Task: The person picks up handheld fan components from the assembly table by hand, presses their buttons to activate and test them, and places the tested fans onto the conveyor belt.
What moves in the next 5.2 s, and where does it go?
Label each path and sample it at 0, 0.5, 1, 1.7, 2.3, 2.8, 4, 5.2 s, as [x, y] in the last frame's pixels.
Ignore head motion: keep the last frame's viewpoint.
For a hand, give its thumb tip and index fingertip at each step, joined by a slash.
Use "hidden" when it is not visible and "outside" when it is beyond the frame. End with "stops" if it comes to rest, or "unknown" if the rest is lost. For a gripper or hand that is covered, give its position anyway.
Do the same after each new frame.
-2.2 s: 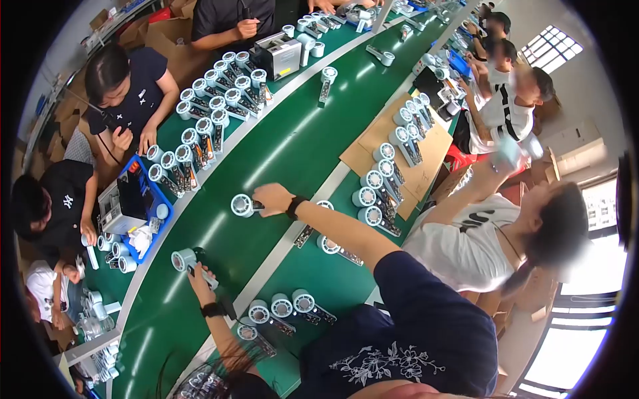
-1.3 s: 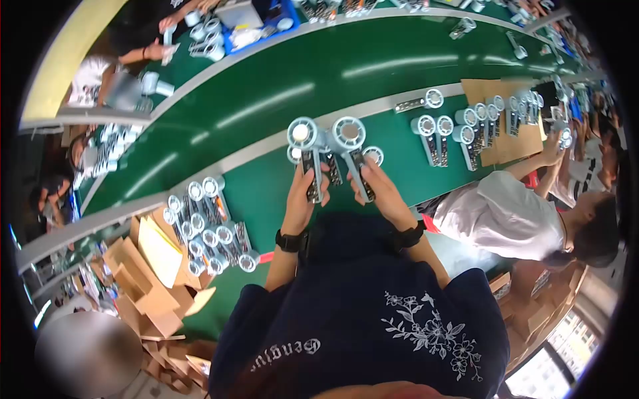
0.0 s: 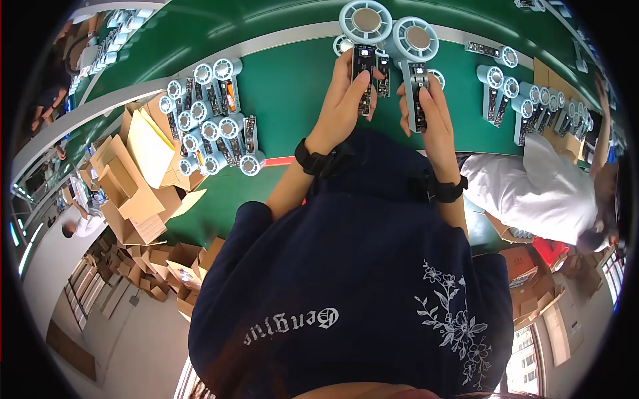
light blue handheld fan: [364, 48] [371, 57] [374, 60] [378, 62] [381, 64] [397, 63] [455, 83] [463, 82]
light blue handheld fan: [415, 65] [421, 72] [423, 75] [426, 79] [428, 82] [440, 84] [478, 92] [478, 96]
left hand: [366, 74]/[366, 49] [373, 84]/[372, 60] [378, 85]/[381, 65] unknown
right hand: [426, 90]/[410, 77] [428, 96]/[417, 77] [430, 100]/[419, 79] [436, 101]/[424, 80] [433, 105]/[422, 88] [447, 99]/[437, 91] [478, 100]/[475, 92] [517, 11]/[533, 19]

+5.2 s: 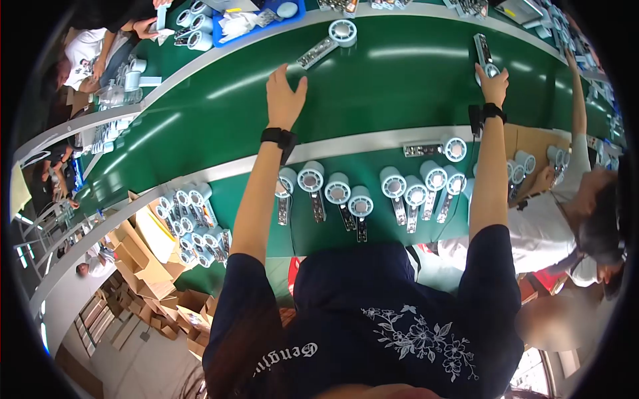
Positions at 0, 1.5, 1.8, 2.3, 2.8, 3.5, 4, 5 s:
light blue handheld fan: [329, 43] [223, 235] [238, 250] [238, 266] [244, 273] [248, 266] [253, 264] [269, 261]
light blue handheld fan: [486, 62] [276, 256] [271, 270] [280, 273] [280, 283] [285, 283] [289, 279] [309, 274]
left hand: [302, 77]/[286, 63] [232, 243]/[234, 223] [246, 258]/[247, 236] [247, 273]/[249, 251] [254, 279]/[257, 258] [256, 272]/[260, 251] [261, 272]/[266, 252] [273, 265]/[279, 248]
right hand: [478, 66]/[499, 70] [305, 251]/[302, 254] [298, 267]/[295, 266] [307, 270]/[299, 262] [305, 278]/[299, 269] [310, 280]/[301, 262] [313, 277]/[304, 260] [328, 267]/[321, 255]

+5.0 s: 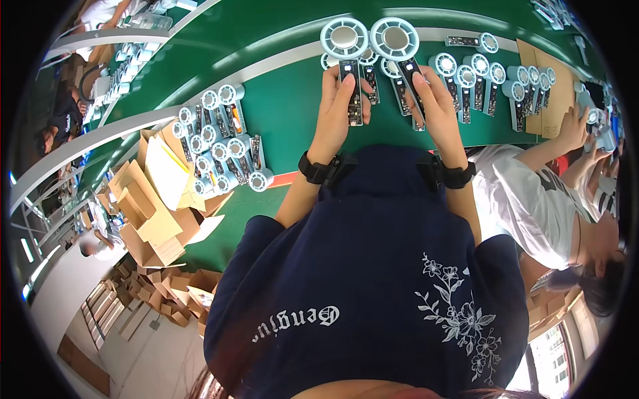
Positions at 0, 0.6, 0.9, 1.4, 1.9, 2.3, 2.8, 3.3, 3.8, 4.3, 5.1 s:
light blue handheld fan: [347, 63] [384, 68] [389, 71] [394, 71] [416, 56] [442, 27] [431, 44] stops
light blue handheld fan: [403, 63] [436, 77] [440, 81] [452, 78] [462, 76] [504, 107] [504, 118] [498, 118] stops
light blue handheld fan: [329, 63] [329, 63] [329, 63] [329, 63] [329, 63] [329, 63] [329, 63] [329, 63] [321, 80] [346, 107] [363, 97]
light blue handheld fan: [258, 170] [258, 170] [258, 170] [258, 170] [258, 170] [258, 170] [258, 170] [258, 170] [258, 170] [258, 170] [306, 130]
left hand: [349, 76]/[352, 70] [385, 81]/[385, 73] [387, 84]/[392, 78] [393, 83]/[395, 76] [412, 75]/[415, 67] [440, 38]/[432, 29] [428, 54]/[421, 45] [335, 77]/[318, 67] [336, 95]/[332, 93] [292, 158]/[274, 148] [302, 136]/[293, 127]
right hand: [417, 76]/[403, 75] [443, 91]/[433, 88] [446, 95]/[436, 92] unknown

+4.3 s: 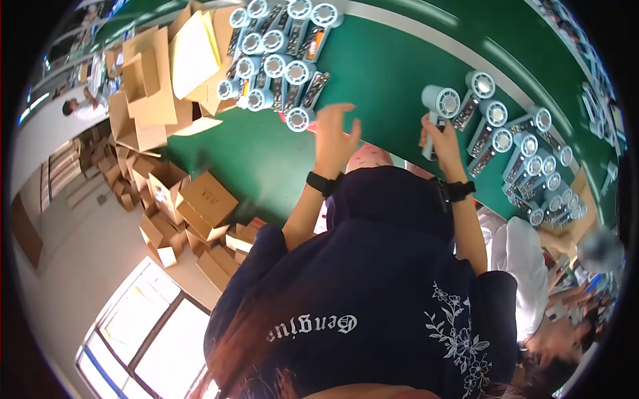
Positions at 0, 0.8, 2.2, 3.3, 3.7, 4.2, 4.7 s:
light blue handheld fan: [438, 115] [462, 121] [497, 121] [506, 120] stops
light blue handheld fan: [306, 107] [390, 108] [445, 83] [464, 73] [468, 78] [479, 84] [482, 81]
left hand: [359, 124]/[348, 103] [382, 110]/[380, 96] [437, 110]/[444, 102] [455, 106]/[461, 84] [457, 111]/[465, 89] [468, 116]/[477, 93] [472, 113]/[479, 91]
right hand: [425, 121]/[422, 116] [453, 135]/[450, 125] [499, 148]/[486, 130] [509, 150]/[498, 123] [508, 154]/[498, 129] [506, 153]/[495, 126] [508, 148]/[497, 122]

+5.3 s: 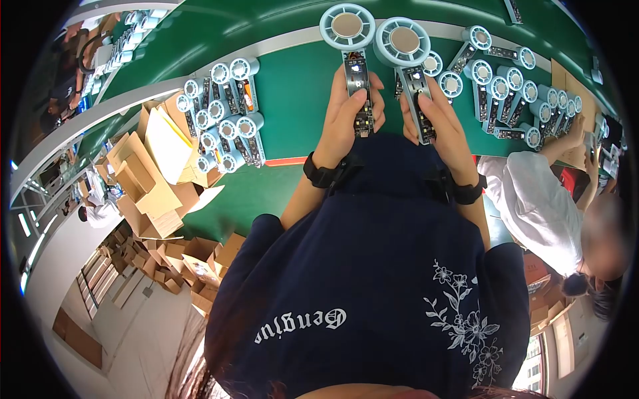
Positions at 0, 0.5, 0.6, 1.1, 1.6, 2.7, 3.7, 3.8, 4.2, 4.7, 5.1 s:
light blue handheld fan: [410, 69] [424, 57] [426, 57] [433, 78] [428, 92] [381, 98] [482, 87] [494, 94] [533, 133] [511, 159] [511, 144]
light blue handheld fan: [352, 55] [362, 34] [364, 35] [375, 54] [369, 71] [324, 93] [374, 52] [403, 51] [431, 41] [369, 46] [382, 48]
left hand: [363, 89]/[366, 66] [366, 69]/[374, 52] [368, 67]/[374, 51] [378, 88]/[388, 79] [375, 105]/[384, 87] [332, 107]/[340, 97] [375, 75]/[377, 60] [401, 74]/[403, 60] [422, 58]/[420, 54] [379, 60]/[364, 59] [315, 27]/[315, 27]
right hand: [423, 97]/[403, 80] [430, 90]/[412, 70] [431, 86]/[413, 65] [434, 107]/[419, 78] [432, 120]/[416, 90] [393, 99]/[385, 104] [482, 100]/[468, 105] [493, 108]/[478, 111] [520, 140]/[510, 140] [498, 155]/[501, 159] [487, 146]/[487, 153]

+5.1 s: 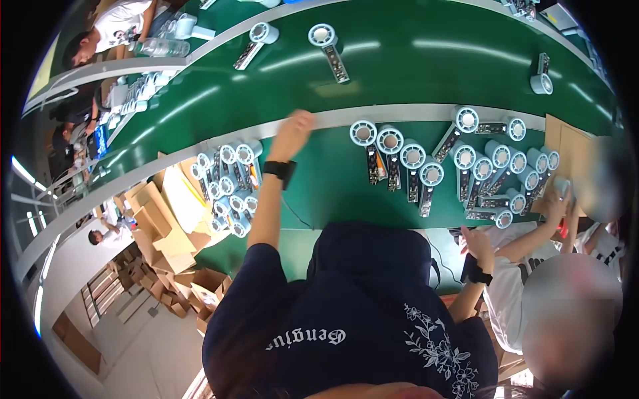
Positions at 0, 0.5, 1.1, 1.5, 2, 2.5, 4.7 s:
light blue handheld fan: [257, 43] [244, 46] [270, 126] [323, 185] [356, 212] [356, 205] [354, 216]
light blue handheld fan: [327, 49] [327, 49] [307, 116] [380, 198] [407, 229] [409, 220] [405, 232]
left hand: [309, 121]/[309, 119] [247, 63]/[233, 55] [277, 143]/[286, 137] [327, 203]/[331, 179] [359, 232]/[361, 203] [358, 226]/[364, 198] [355, 235]/[364, 209]
right hand: [467, 221]/[468, 225] [312, 83]/[328, 65] [326, 135]/[324, 130] [399, 208]/[385, 211] [420, 237]/[403, 226] [422, 230]/[406, 221] [418, 242]/[405, 228]

